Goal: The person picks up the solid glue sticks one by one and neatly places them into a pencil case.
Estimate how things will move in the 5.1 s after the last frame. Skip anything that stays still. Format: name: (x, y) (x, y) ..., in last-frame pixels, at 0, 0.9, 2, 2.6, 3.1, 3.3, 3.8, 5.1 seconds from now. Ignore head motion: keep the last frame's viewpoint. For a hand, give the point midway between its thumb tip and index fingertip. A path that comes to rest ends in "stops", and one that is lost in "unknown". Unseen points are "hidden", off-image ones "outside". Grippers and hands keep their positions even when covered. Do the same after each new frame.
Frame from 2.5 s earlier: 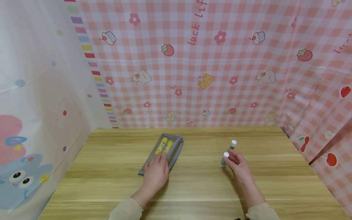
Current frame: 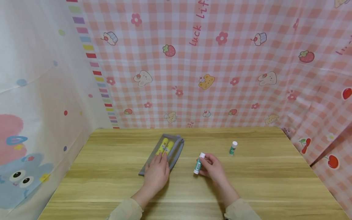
green glue stick with white cap: (199, 164) (185, 160) (178, 154) hidden hidden hidden hidden hidden
right hand: (198, 156) (184, 152) (179, 147) (178, 148) (180, 149) (182, 150) (187, 150) (217, 151)

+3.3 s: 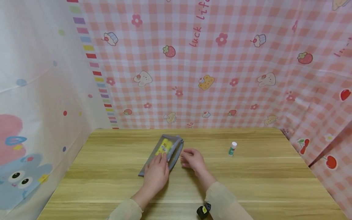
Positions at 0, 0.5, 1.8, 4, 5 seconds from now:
right hand: (181, 150) (187, 151) (216, 152) (231, 145) (226, 145)

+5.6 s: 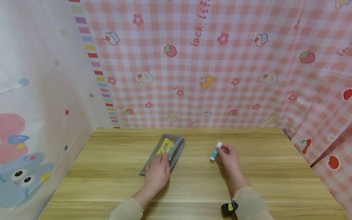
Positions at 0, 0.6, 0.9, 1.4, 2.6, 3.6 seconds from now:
green glue stick with white cap: (216, 151) (202, 153) (197, 154) (190, 155) (179, 154) (175, 154)
right hand: (216, 145) (202, 147) (197, 148) (191, 148) (180, 147) (180, 148)

